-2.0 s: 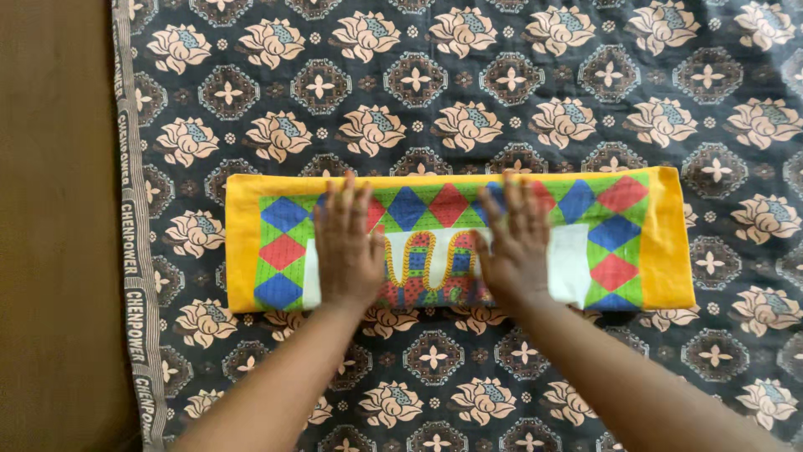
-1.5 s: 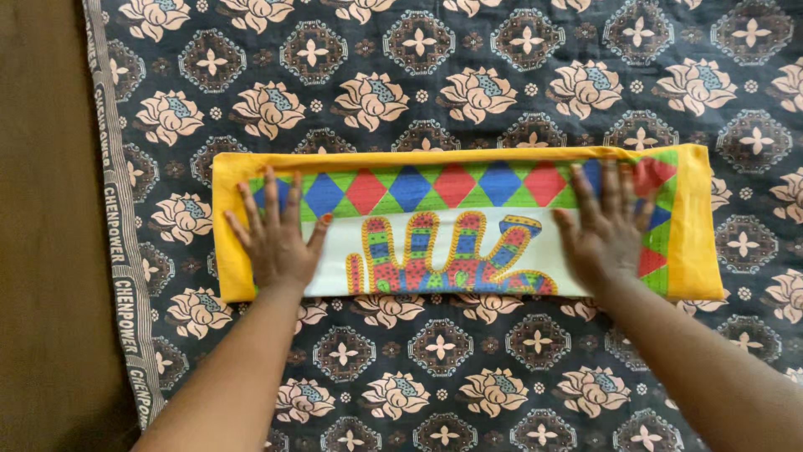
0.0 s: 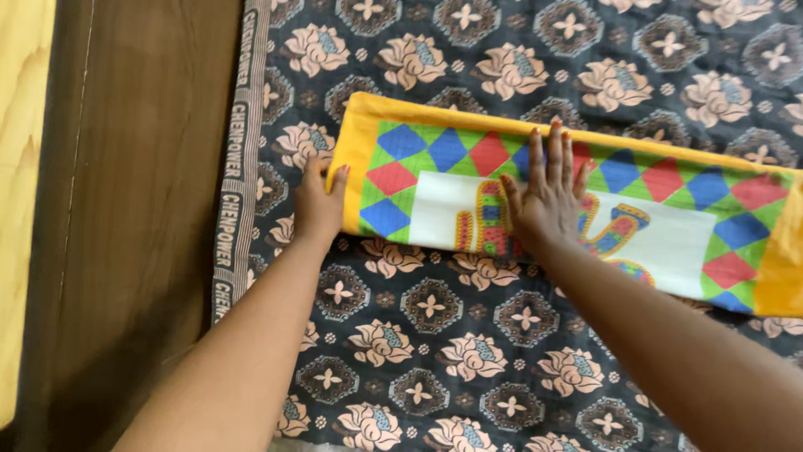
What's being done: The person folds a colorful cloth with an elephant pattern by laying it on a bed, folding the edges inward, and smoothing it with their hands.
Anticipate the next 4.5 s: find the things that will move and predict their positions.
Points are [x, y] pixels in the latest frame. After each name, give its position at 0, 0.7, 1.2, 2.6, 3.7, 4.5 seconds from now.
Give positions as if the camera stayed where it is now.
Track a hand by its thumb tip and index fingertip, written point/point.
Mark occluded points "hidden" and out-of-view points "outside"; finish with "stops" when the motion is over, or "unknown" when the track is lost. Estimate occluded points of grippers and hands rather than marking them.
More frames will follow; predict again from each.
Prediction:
yellow-bordered elephant print cloth: [571, 205] [586, 223] [606, 266] [559, 292] [529, 323] [532, 326]
left hand: [346, 167]/[331, 165] [416, 196]/[399, 114] [636, 314]/[642, 210] [495, 304]/[536, 244] [469, 332]/[504, 270] [468, 333]/[511, 276]
right hand: [503, 176]/[538, 131] [542, 173]/[537, 144] [604, 250]/[596, 214] [655, 337]/[672, 332] [618, 362]/[619, 355] [634, 328]/[643, 328]

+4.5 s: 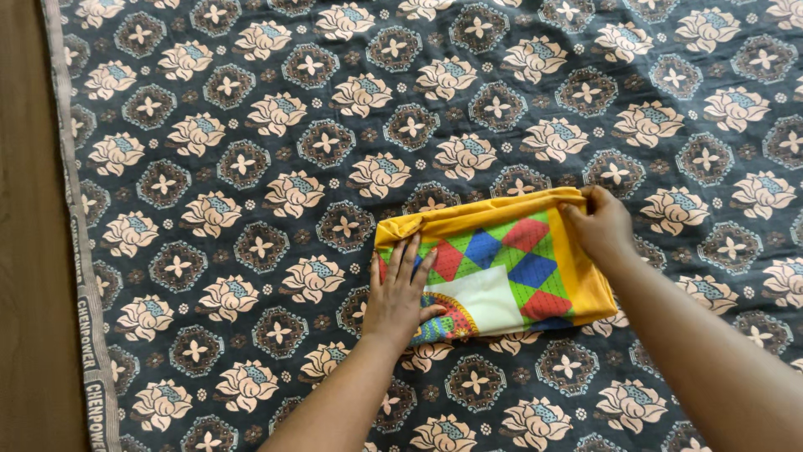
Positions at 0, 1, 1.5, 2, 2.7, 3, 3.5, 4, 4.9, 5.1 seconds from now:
yellow-bordered elephant print cloth: [489, 267] [467, 211] [472, 206] [446, 154] [455, 143] [442, 167] [428, 166] [432, 165] [443, 179] [442, 172]
left hand: [446, 314]/[433, 247] [387, 258]/[372, 211] [379, 250]/[360, 181] [364, 222]/[329, 154] [484, 227]/[458, 130] [467, 220]/[448, 156] [445, 177]/[407, 129] [455, 174]/[428, 124] [426, 201]/[383, 163] [437, 198]/[402, 149]
right hand: [562, 205]/[573, 199] [575, 224]/[588, 224] [577, 220]/[591, 218] [432, 160]/[447, 109] [491, 176]/[468, 151] [480, 190]/[467, 159] [465, 156]/[450, 122] [474, 146]/[470, 118] [490, 169]/[515, 128] [463, 181]/[467, 130]

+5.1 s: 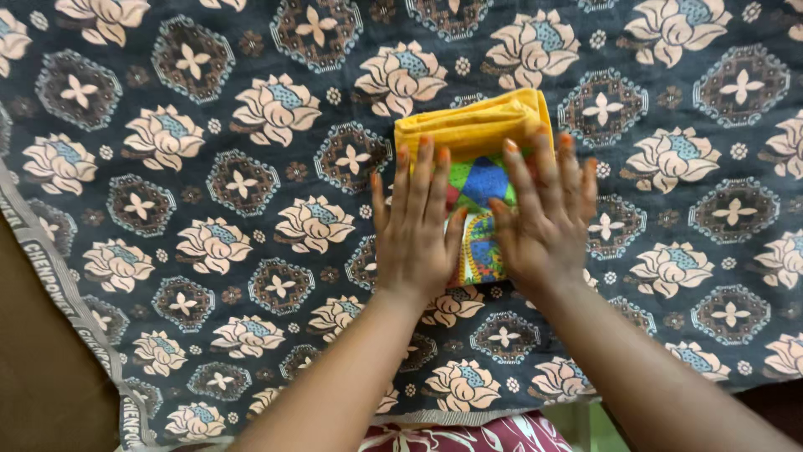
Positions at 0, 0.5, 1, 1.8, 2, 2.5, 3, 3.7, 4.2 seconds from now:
yellow-bordered elephant print cloth: [476, 188] [473, 207] [510, 242] outside outside hidden hidden hidden hidden
left hand: [462, 212]/[437, 153] [421, 217]/[387, 184] [469, 247]/[448, 208] outside unknown
right hand: [497, 203]/[517, 148] [542, 194]/[568, 163] [561, 233]/[549, 209] outside outside unknown

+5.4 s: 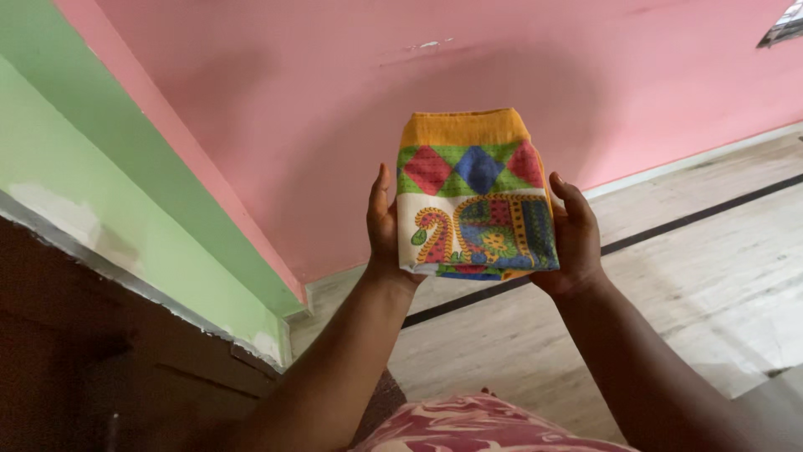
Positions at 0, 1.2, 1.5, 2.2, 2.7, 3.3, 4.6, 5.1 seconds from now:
yellow-bordered elephant print cloth: [473, 196] [580, 116] [632, 140] outside outside outside outside outside
left hand: [382, 164]/[437, 155] [534, 57]/[581, 80] [591, 77]/[639, 108] [774, 65]/outside [799, 54]/outside outside outside outside
right hand: [557, 174]/[504, 168] [657, 134]/[625, 122] [705, 165]/[676, 151] outside outside outside outside outside

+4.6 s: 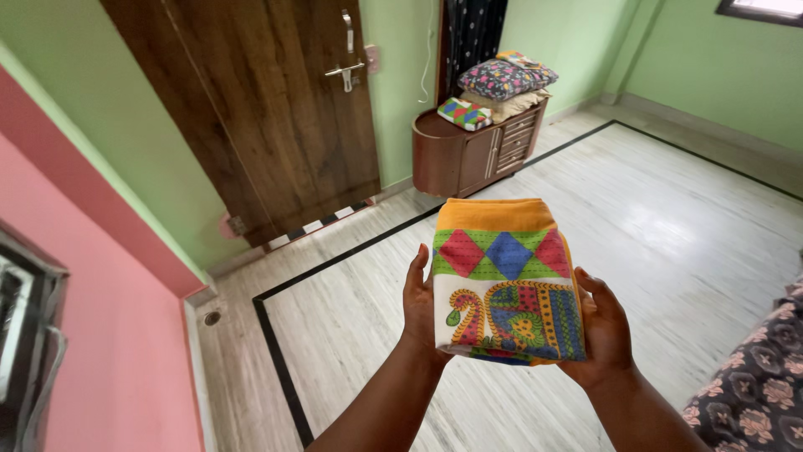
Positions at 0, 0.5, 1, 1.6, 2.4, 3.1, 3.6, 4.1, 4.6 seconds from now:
yellow-bordered elephant print cloth: [506, 282] [540, 210] [559, 168] [564, 124] [600, 77] [597, 56] [606, 49] [611, 26] [592, 29]
left hand: [421, 248]/[471, 239] [472, 176]/[515, 179] [500, 140]/[534, 144] [514, 96]/[545, 102] [553, 58]/[580, 65] [556, 40]/[585, 46] [569, 30]/[595, 37] [576, 13]/[597, 17] [563, 14]/[576, 15]
right hand: [583, 271]/[534, 265] [613, 196]/[572, 193] [623, 151]/[585, 158] [618, 114]/[587, 122] [651, 62]/[620, 73] [639, 43]/[612, 54] [646, 38]/[623, 50] [648, 14]/[625, 24] [624, 20]/[603, 32]

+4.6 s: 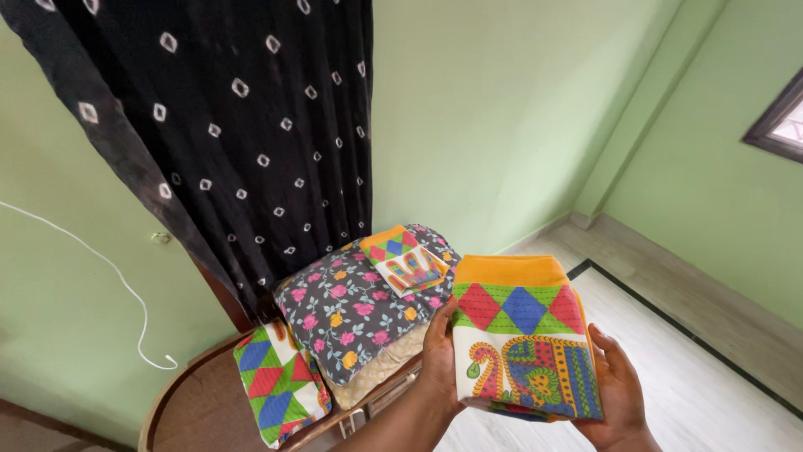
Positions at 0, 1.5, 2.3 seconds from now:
yellow-bordered elephant print cloth: [522, 338] [378, 243] [377, 279]
left hand: [452, 297]/[487, 295] [342, 248]/[359, 242] [361, 291]/[332, 278]
right hand: [598, 332]/[553, 325] [408, 218]/[391, 228] [404, 271]/[396, 252]

